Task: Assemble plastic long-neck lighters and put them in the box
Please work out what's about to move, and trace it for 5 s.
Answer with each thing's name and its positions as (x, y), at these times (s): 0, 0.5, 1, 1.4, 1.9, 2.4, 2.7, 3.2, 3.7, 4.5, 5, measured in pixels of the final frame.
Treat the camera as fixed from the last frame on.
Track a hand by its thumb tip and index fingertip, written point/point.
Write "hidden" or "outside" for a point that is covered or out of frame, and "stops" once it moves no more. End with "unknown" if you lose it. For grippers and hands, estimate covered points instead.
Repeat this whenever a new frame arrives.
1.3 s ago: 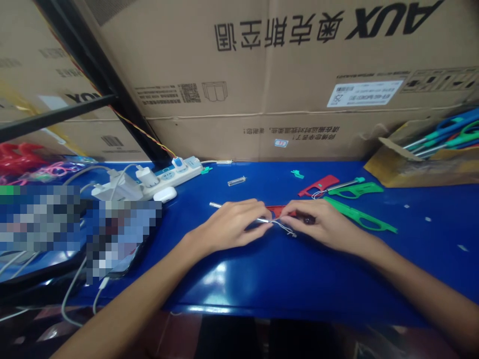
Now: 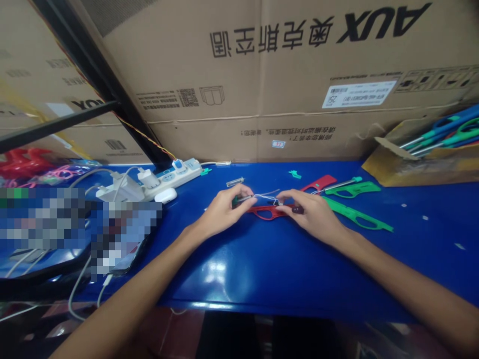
metal lighter neck with wires: (238, 201) (236, 205) (238, 209) (238, 209) (241, 210) (243, 210) (243, 210) (243, 210) (237, 212) stops
left hand: (255, 199)/(254, 198) (251, 207)/(255, 208) (251, 211)/(253, 212) (253, 212)/(257, 211) (254, 212)/(257, 211) (255, 213)/(265, 209) (256, 213)/(263, 209) (256, 212)/(262, 208) (260, 212)/(258, 211) (261, 208)/(258, 208) (262, 212)/(259, 214)
right hand: (279, 208)/(277, 203) (282, 215)/(277, 213) (280, 216)/(279, 215) (281, 214)/(282, 216) (285, 218)/(278, 217) (285, 220)/(271, 211) (282, 219)/(272, 208) (276, 212)/(271, 206) (275, 213)/(272, 209) (274, 215)/(270, 212) (275, 217)/(272, 214)

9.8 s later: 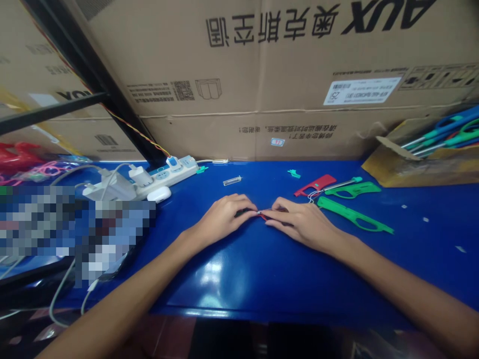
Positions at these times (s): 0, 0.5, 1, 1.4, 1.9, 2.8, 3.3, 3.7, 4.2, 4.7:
red lighter shell half: (268, 216) (266, 216) (268, 214) (270, 213) (271, 213) (281, 218) stops
teal plastic trigger: (294, 174) (294, 174) (294, 174) (294, 174) (294, 174) (294, 174) (294, 174) (293, 176) (294, 183) (264, 200)
left hand: (257, 214)/(260, 214) (257, 214)/(261, 215) (258, 213)/(261, 213) (258, 213)/(263, 213) (257, 215)/(258, 216) (247, 214)/(247, 213) (247, 191)/(245, 194) (246, 189)/(248, 198) (249, 192)/(250, 198) (259, 204)/(264, 198)
right hand: (270, 223)/(262, 216) (268, 224)/(259, 216) (267, 226)/(260, 217) (265, 229)/(261, 218) (267, 225)/(262, 218) (301, 187)/(295, 185) (299, 181)/(294, 178) (298, 180)/(292, 175) (300, 180)/(295, 178) (274, 208)/(268, 203)

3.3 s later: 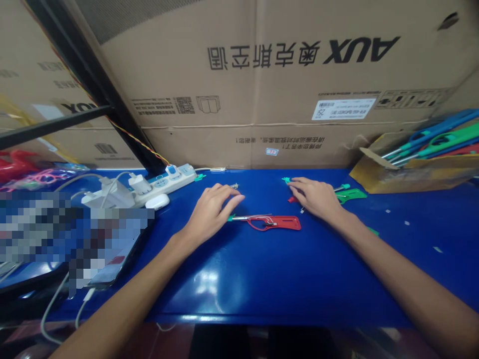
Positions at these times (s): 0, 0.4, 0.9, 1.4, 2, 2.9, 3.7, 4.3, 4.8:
teal plastic trigger: (287, 181) (287, 183) (288, 191) (260, 206) (258, 217) (258, 224) stops
left hand: (243, 198)/(242, 200) (243, 196)/(245, 205) (246, 199)/(247, 205) (255, 210)/(260, 204) (254, 217)/(251, 218) (256, 223)/(250, 222) (259, 225)/(251, 223) stops
right hand: (292, 188)/(288, 186) (291, 187)/(286, 182) (293, 187)/(289, 185) (269, 213)/(263, 209) (280, 227)/(273, 228) stops

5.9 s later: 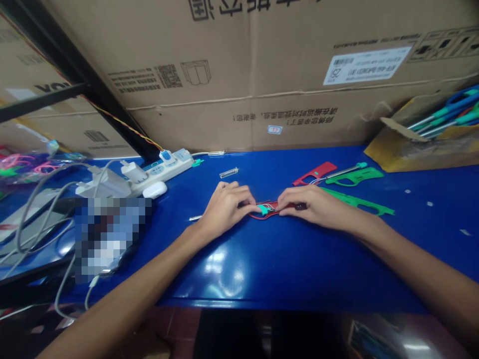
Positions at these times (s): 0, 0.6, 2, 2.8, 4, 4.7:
metal lighter neck with wires: (222, 212) (222, 213) (222, 211) (224, 206) (226, 206) (228, 205)
left hand: (265, 209)/(253, 209) (263, 207)/(254, 208) (262, 218)/(265, 211) (243, 209)/(244, 209) (243, 209)/(243, 209) (242, 207)/(241, 205)
right hand: (280, 214)/(278, 215) (279, 214)/(279, 214) (280, 213)/(270, 213) (280, 213)/(272, 206) (281, 213)/(266, 205) (278, 216)/(265, 204)

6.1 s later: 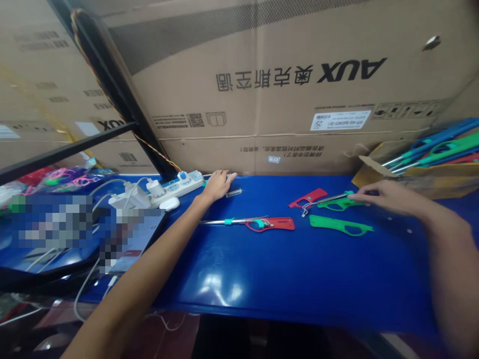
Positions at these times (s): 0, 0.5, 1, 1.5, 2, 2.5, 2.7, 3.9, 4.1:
clear plastic fuel tank: (227, 175) (225, 190) (224, 188) (253, 205) (257, 210) (258, 214) (259, 216) stops
tiny translucent plastic piece: (389, 217) (389, 217) (376, 212) (363, 207) (281, 207) (273, 216) (276, 210) (270, 215) (269, 215)
left hand: (235, 176)/(232, 174) (222, 193)/(229, 183) (221, 193)/(227, 184) (253, 212)/(262, 202) (259, 218)/(264, 208) (261, 221)/(261, 216) (264, 225)/(263, 217) (265, 220)/(267, 220) (267, 222)/(269, 220)
right hand: (339, 193)/(352, 202) (361, 200)/(385, 213) unknown

